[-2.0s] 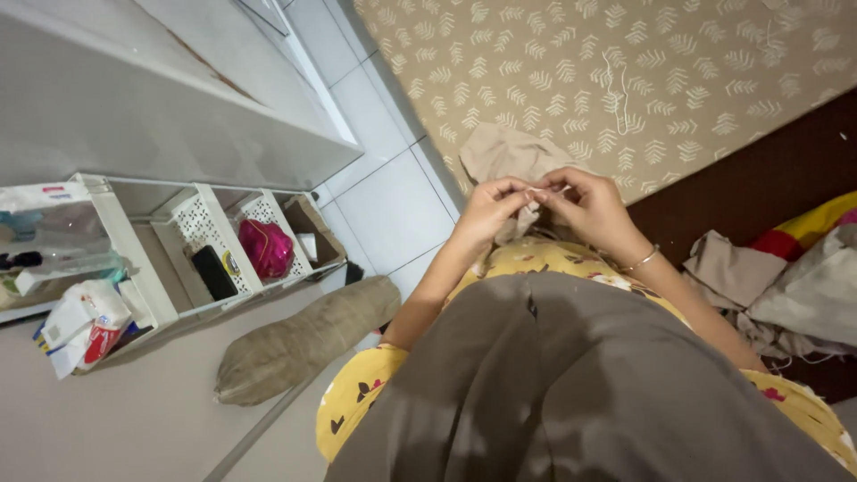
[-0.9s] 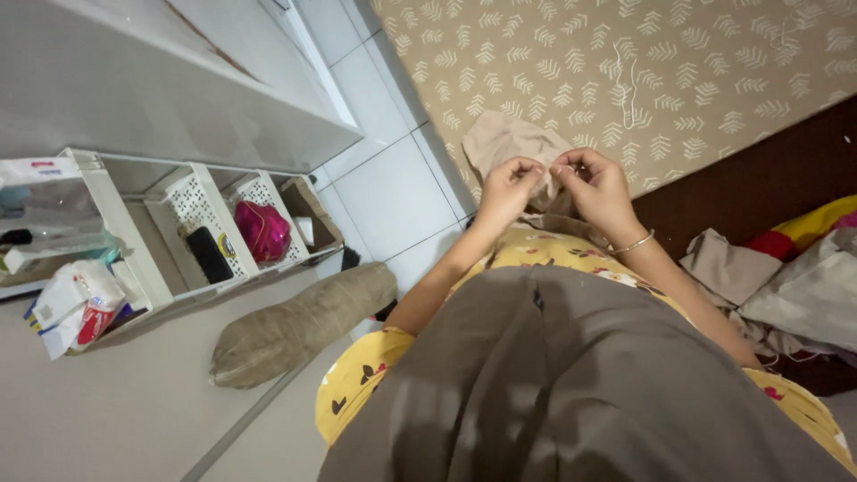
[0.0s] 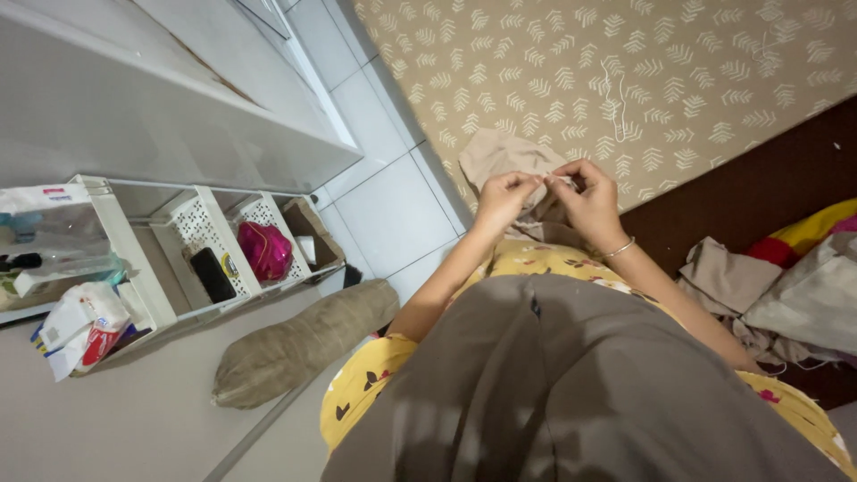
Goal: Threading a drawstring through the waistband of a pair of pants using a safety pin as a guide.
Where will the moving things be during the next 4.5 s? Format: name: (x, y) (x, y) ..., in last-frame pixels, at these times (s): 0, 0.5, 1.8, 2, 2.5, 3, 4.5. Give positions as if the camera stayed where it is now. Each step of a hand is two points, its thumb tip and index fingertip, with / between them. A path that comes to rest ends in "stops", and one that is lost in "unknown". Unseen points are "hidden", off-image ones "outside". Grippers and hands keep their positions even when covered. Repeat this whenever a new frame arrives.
beige pants: (516, 166) (523, 167) (529, 190) (533, 187) (516, 169) stops
left hand: (535, 179)/(540, 181) (541, 163)/(548, 165) (519, 161)/(518, 158) (469, 149)/(468, 145) (529, 171)/(533, 170) (538, 177)/(541, 173) (540, 171)/(542, 171)
right hand: (549, 178)/(556, 177) (555, 169)/(555, 162) (559, 180)/(567, 171) (592, 192)/(592, 186) (535, 179)/(537, 170) (554, 170)/(551, 167) (553, 173)/(556, 171)

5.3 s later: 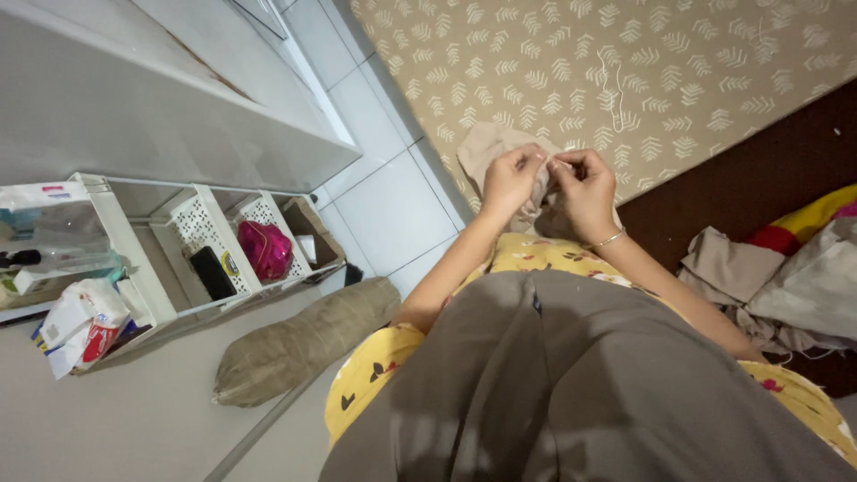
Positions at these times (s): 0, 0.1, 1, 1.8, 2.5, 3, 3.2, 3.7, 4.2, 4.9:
beige pants: (516, 161) (516, 160) (524, 162) (536, 181) (523, 167) (519, 168) (521, 163) (524, 164) stops
left hand: (541, 156)/(543, 159) (539, 163)/(541, 165) (538, 163)/(545, 163) (478, 157)/(479, 155) (519, 181)/(522, 179) (506, 186)/(501, 178) (533, 186)/(535, 184) (535, 184)/(537, 177) (528, 175)/(531, 175) (523, 173)/(526, 171)
right hand: (550, 163)/(557, 161) (553, 164)/(559, 161) (543, 170)/(548, 162) (606, 201)/(604, 195) (528, 183)/(529, 176) (542, 174)/(543, 172) (543, 178)/(541, 173) (542, 175)/(544, 169) (534, 180)/(535, 176) (537, 167)/(537, 164)

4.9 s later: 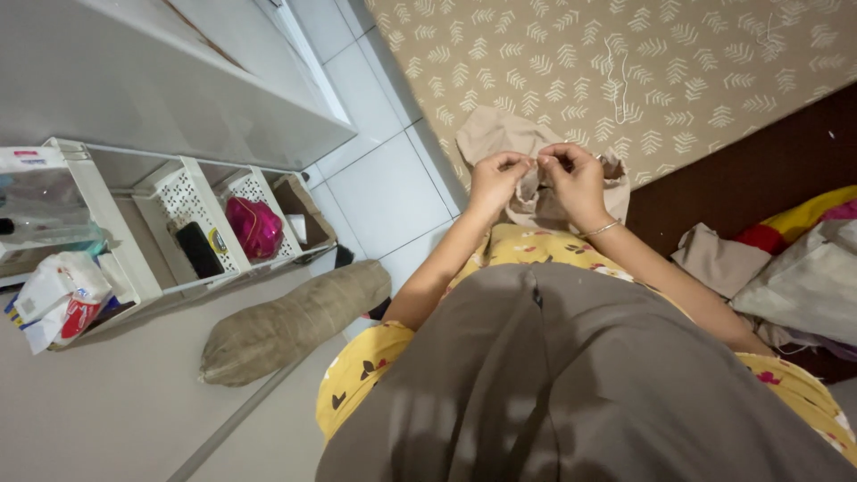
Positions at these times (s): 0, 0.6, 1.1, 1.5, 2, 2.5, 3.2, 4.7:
beige pants: (532, 158) (532, 157) (533, 153) (533, 157) (538, 177) (528, 160) (532, 163) (537, 157)
left hand: (528, 163)/(530, 161) (523, 156)/(528, 154) (529, 166)/(530, 164) (524, 166)/(527, 161) (478, 163)/(478, 159) (531, 186)/(529, 176) (520, 168)/(520, 162) (533, 172)/(536, 169)
right hand: (544, 157)/(544, 154) (528, 166)/(531, 160) (538, 158)/(542, 156) (533, 161)/(533, 156) (628, 181)/(628, 170) (541, 171)/(542, 169) (548, 167)/(548, 168) (543, 175)/(550, 167)

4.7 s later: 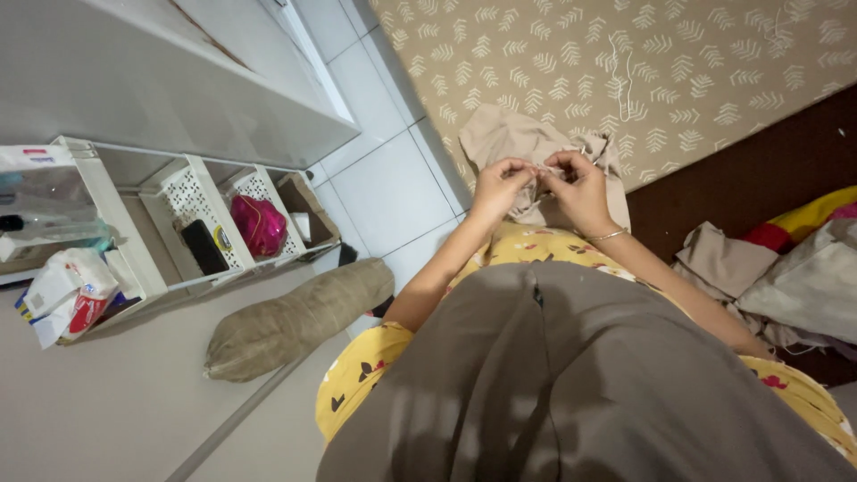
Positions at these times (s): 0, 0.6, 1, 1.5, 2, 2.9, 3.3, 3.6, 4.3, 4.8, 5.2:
beige pants: (536, 155) (535, 154) (535, 153) (538, 154) (540, 155) (539, 152) (539, 169) (539, 172) (543, 150) (546, 167) (558, 170)
left hand: (532, 170)/(535, 167) (533, 168)/(536, 166) (532, 160)/(534, 155) (535, 166)/(537, 167) (532, 159)/(537, 158) (531, 167)/(534, 166) (494, 162)/(493, 158) (464, 163)/(464, 162) (507, 131)/(504, 136) (524, 166)/(524, 165) (503, 159)/(506, 161)
right hand: (541, 173)/(548, 165) (543, 171)/(544, 162) (539, 173)/(541, 163) (549, 166)/(548, 161) (545, 164)/(552, 164) (538, 167)/(545, 160) (584, 180)/(584, 161) (604, 190)/(620, 146) (577, 196)/(576, 184) (574, 235)/(582, 227) (695, 152)/(693, 151)

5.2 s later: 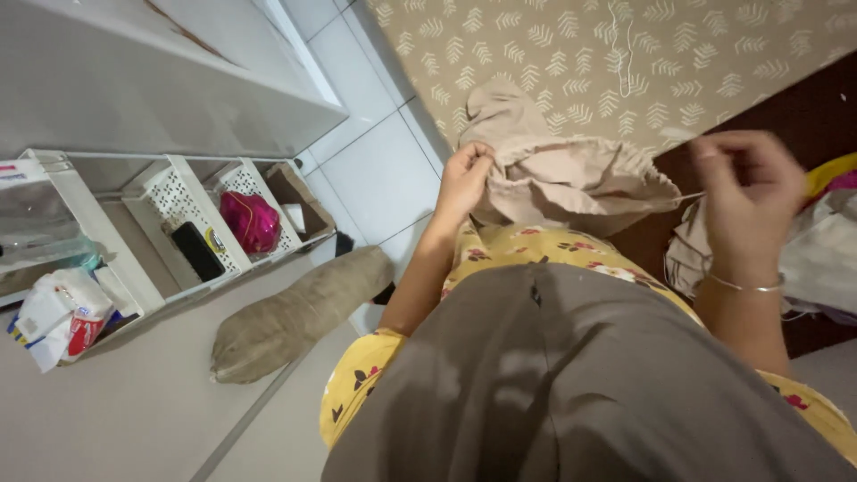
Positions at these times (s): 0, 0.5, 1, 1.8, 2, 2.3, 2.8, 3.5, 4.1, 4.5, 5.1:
beige pants: (549, 167) (512, 149) (508, 146) (510, 147) (511, 151) (511, 147) stops
white drawstring: (686, 198) (593, 155) (571, 149) (574, 144) (572, 145) (569, 145) (565, 145) (570, 143) (565, 148) (566, 146) hidden
left hand: (491, 157)/(495, 159) (499, 179)/(504, 177) (504, 168)/(508, 167) (512, 175)/(504, 157) (474, 175)/(479, 165) (503, 169)/(503, 160) (500, 160)/(505, 158) (506, 162)/(510, 158) (505, 159)/(505, 149) (505, 157)/(504, 151) (501, 161)/(505, 159)
right hand: (693, 155)/(691, 154) (517, 191)/(517, 171) (512, 178)/(517, 161) (514, 165)/(518, 159) (516, 165)/(519, 159) (518, 163)/(520, 157) (505, 171)/(512, 160) (518, 157)/(521, 155) (506, 177)/(511, 157) (512, 167)/(519, 158) (512, 166)/(513, 159)

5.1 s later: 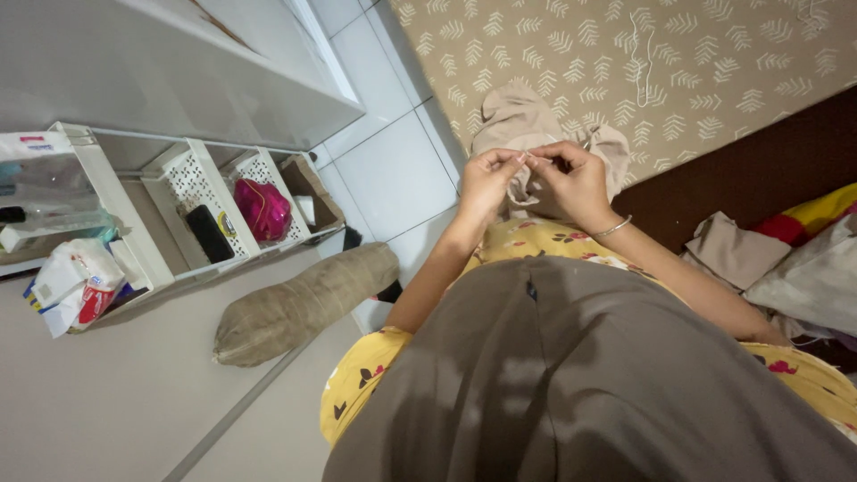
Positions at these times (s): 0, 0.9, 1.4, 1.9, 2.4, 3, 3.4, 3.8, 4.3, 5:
beige pants: (536, 141) (532, 143) (533, 162) (541, 158) (529, 142) stops
white drawstring: hidden hidden hidden (666, 109) (599, 151) (603, 142) stops
left hand: (521, 157)/(524, 156) (521, 161)/(525, 161) (498, 154)/(492, 155) (508, 167)/(510, 165) (520, 164)/(524, 164) (529, 165)/(533, 162) (526, 158)/(527, 152) (532, 154)/(528, 144) (536, 170)/(525, 162) (528, 163)/(530, 160)
right hand: (532, 160)/(534, 154) (536, 164)/(538, 156) (564, 166)/(567, 156) (602, 149)/(604, 131) (530, 175)/(530, 164) (541, 163)/(543, 153) (535, 167)/(536, 158) (536, 158)/(537, 154) (540, 152)/(542, 148) (540, 160)/(542, 154)

